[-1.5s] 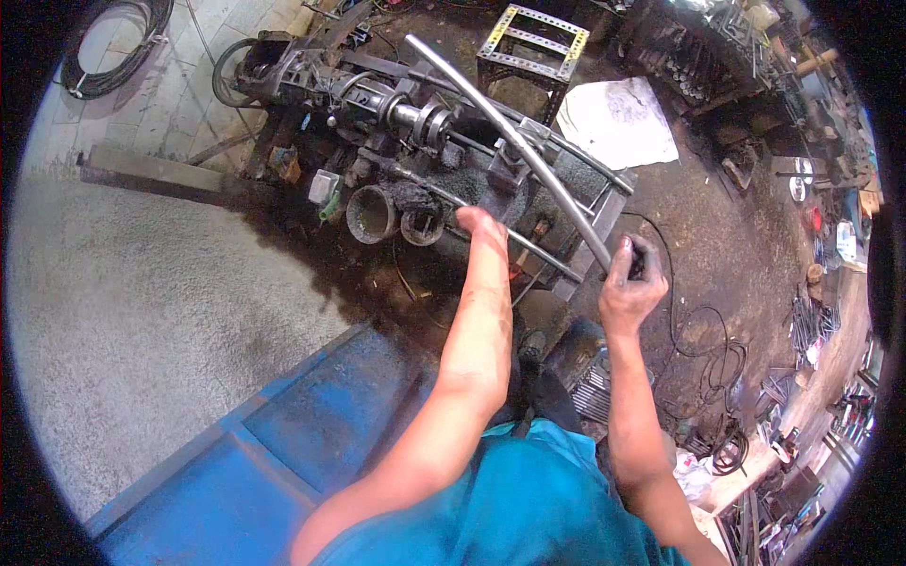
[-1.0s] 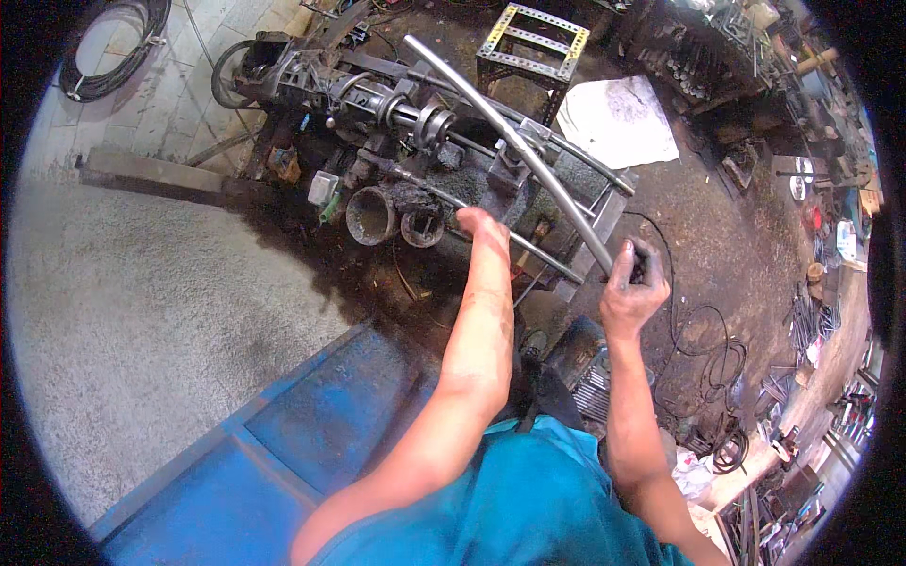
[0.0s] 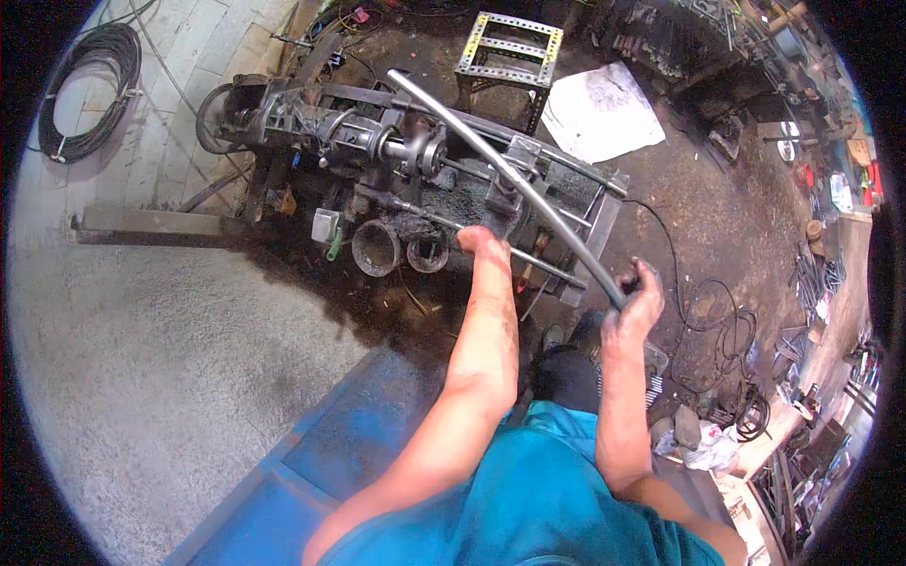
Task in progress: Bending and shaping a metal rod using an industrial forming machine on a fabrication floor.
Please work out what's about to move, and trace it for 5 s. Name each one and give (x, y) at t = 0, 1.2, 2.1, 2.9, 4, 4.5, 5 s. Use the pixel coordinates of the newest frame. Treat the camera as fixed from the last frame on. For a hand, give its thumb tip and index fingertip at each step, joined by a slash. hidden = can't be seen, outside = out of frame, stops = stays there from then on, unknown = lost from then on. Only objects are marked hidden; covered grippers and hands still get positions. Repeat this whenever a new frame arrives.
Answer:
long steel handle bar: (512, 175) (509, 184) (515, 186) (515, 170) (514, 168) (524, 175) (541, 175)
left hand: (466, 224)/(474, 214) (469, 219)/(476, 211) (463, 216)/(473, 200) (529, 238)/(527, 255) (517, 237)/(531, 241) (517, 230)/(535, 234) (459, 247)/(468, 244)
right hand: (640, 263)/(635, 261) (662, 293)/(648, 294) (656, 279)/(646, 283) (673, 286)/(655, 285) (695, 207)/(684, 224) (683, 248)/(667, 261) (641, 254)/(652, 243)

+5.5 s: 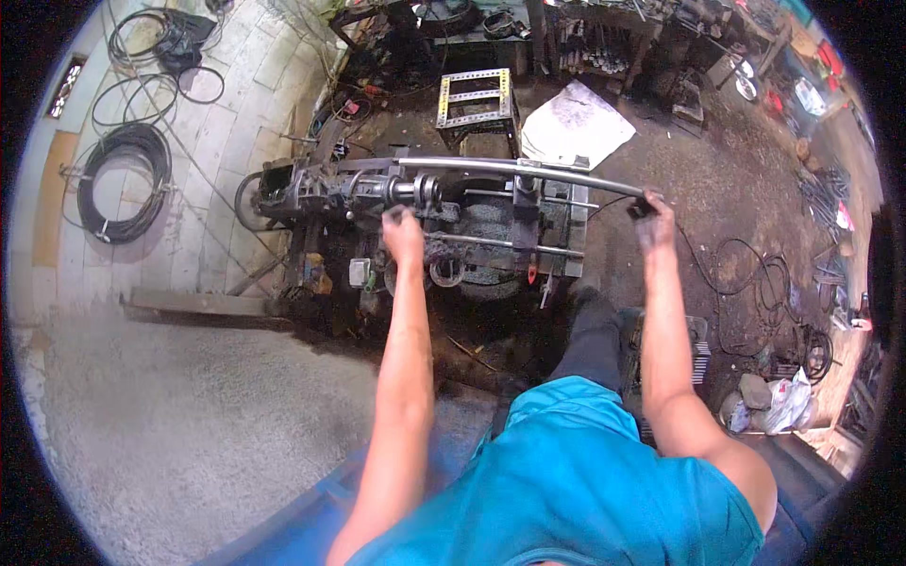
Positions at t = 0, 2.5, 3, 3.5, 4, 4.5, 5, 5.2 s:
long steel handle bar: (527, 170) (545, 174) (546, 179) (539, 182) (519, 177) (516, 178) (548, 172) (538, 172)
sliding steel vise carriage: (525, 201) (525, 201) (525, 201) (525, 201) (525, 201) (508, 188) (530, 197) (526, 199)
small wooden-handled brush: (534, 260) (534, 260) (534, 260) (534, 260) (534, 260) (534, 260) (513, 265) (466, 262)
left hand: (405, 208)/(401, 206) (485, 135)/(488, 126) (480, 130)/(485, 119) (471, 138)/(475, 130) (447, 137)/(452, 127) (507, 269)/(491, 270) (516, 276)/(511, 285) (473, 274)/(464, 288)
right hand: (647, 190)/(643, 190) (672, 260)/(652, 269) (654, 267)/(637, 273) (614, 248)/(624, 248) (600, 241)/(601, 240) (604, 248)/(609, 256) (638, 262)/(645, 266) (612, 246)/(620, 232)

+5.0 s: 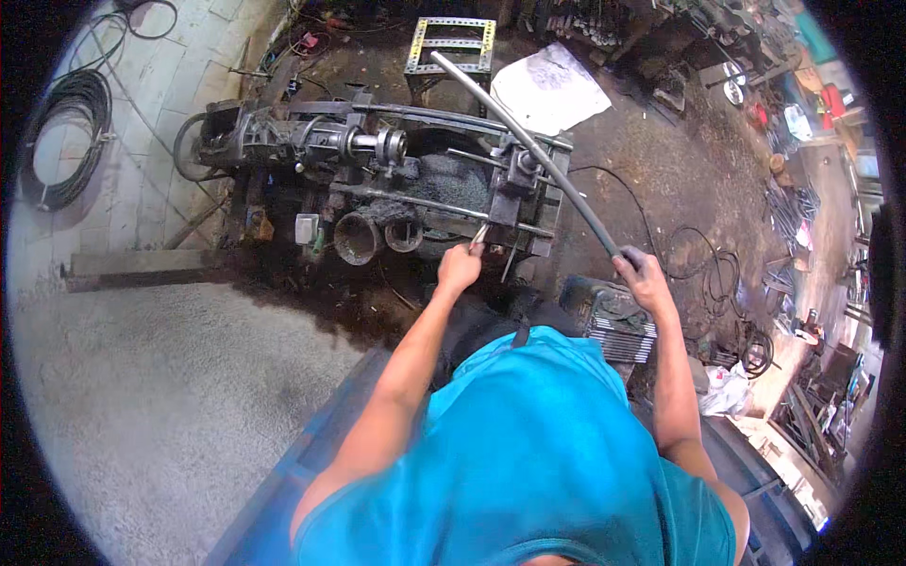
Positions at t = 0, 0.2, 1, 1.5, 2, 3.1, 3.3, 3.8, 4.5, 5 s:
long steel handle bar: (532, 146) (523, 146) (524, 140) (527, 143) (525, 143) (530, 129) (545, 133) (556, 124) (520, 132) (474, 134)
sliding steel vise carriage: (517, 178) (513, 180) (516, 174) (517, 178) (518, 179) (508, 187) (509, 189) (511, 176) (481, 171) (465, 168)
small wooden-handled brush: (478, 238) (432, 235) (426, 170) (433, 186) (430, 189) hidden hidden hidden hidden hidden
left hand: (477, 245)/(470, 252) (434, 243)/(421, 255) (423, 181)/(417, 198) (427, 183)/(433, 207) (426, 224)/(428, 240) (460, 244)/(454, 241) (421, 246)/(420, 242) (386, 240)/(387, 238) (403, 222)/(405, 221) (442, 203)/(441, 212)
right hand: (614, 259)/(619, 261) (591, 238)/(600, 225) (588, 235)/(599, 227) (586, 235)/(598, 226) (584, 235)/(596, 227) (593, 227)/(608, 220) (603, 228)/(621, 225) (618, 233)/(636, 236) (581, 224)/(596, 222) (555, 215)/(555, 204)

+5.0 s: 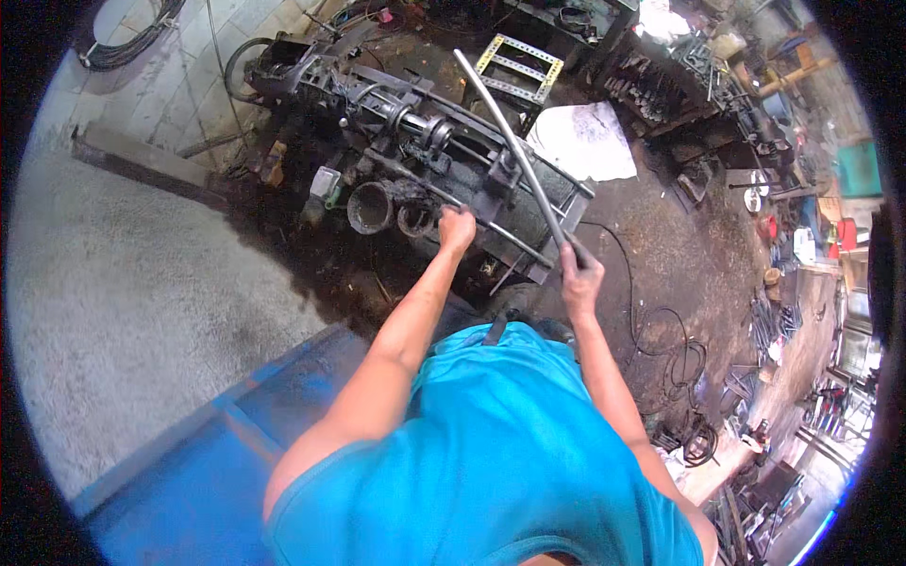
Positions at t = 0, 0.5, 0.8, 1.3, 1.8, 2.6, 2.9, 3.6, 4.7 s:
long steel handle bar: (518, 150) (511, 151) (505, 142) stops
left hand: (461, 204)/(455, 213) (448, 201)/(463, 193) (453, 201)/(468, 189) (454, 201)/(470, 187) (458, 196)/(476, 177) (456, 202)/(474, 185) (455, 207)/(471, 190) (456, 212)/(468, 196) (454, 213)/(463, 199)
right hand: (565, 246)/(567, 236) (552, 239)/(557, 224) (553, 243)/(557, 227) (553, 248)/(557, 230) (552, 248)/(556, 229) (553, 250)/(558, 231) (555, 249)/(553, 242) (567, 243)/(553, 264) (561, 243)/(549, 265)

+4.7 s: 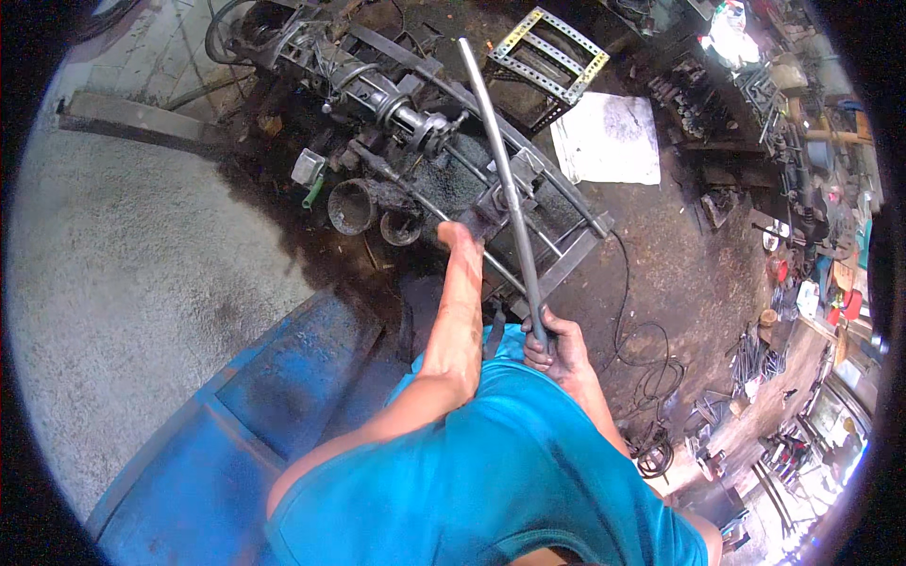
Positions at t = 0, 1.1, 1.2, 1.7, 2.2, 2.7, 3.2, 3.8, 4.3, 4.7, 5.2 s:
long steel handle bar: (505, 175) (510, 196) (510, 200) (510, 187) (525, 213) (529, 209) (509, 191) (502, 197) stops
left hand: (448, 214)/(460, 198) (458, 210)/(428, 211) (488, 216)/(448, 197) (488, 227)/(464, 198) (496, 231)/(468, 205) (497, 237)/(473, 207) (491, 225)/(467, 203) (490, 229)/(467, 206) (492, 228)/(467, 201) (492, 223)/(466, 197) (488, 222)/(467, 211)
right hand: (548, 305)/(528, 327) (532, 325)/(540, 302) (529, 327)/(548, 298) (526, 316)/(548, 293) (541, 332)/(552, 309) (546, 330)/(558, 313) (533, 318)/(548, 303) (524, 209)/(516, 209) (528, 197)/(515, 191) (524, 184)/(509, 183) (518, 189)/(506, 195)

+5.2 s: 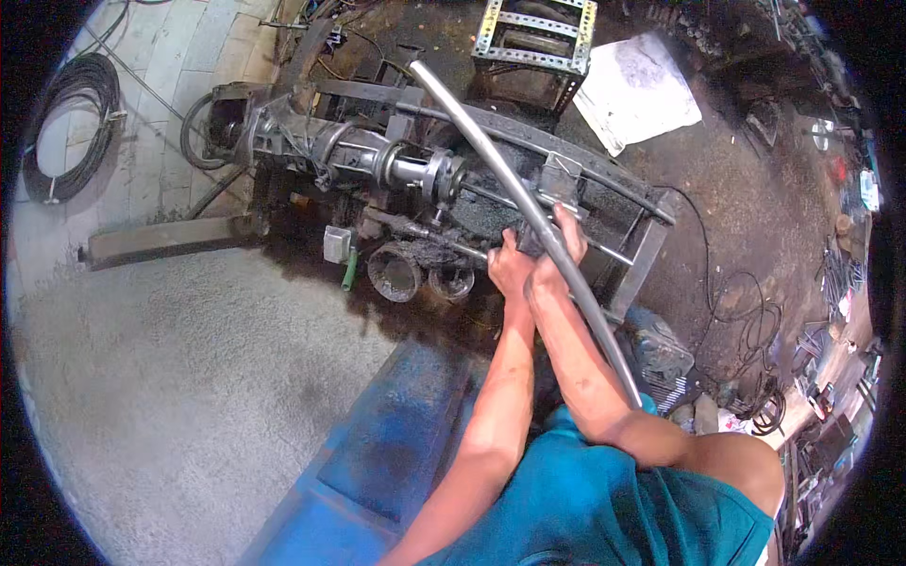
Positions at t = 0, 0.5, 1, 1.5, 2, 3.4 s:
left hand: (542, 242)/(516, 237) (557, 249)/(526, 247) (558, 251)/(534, 247) (554, 251)/(536, 243) (558, 253)/(523, 236) (552, 257)/(522, 246)
right hand: (560, 207)/(549, 216) (554, 220)/(542, 225) stops

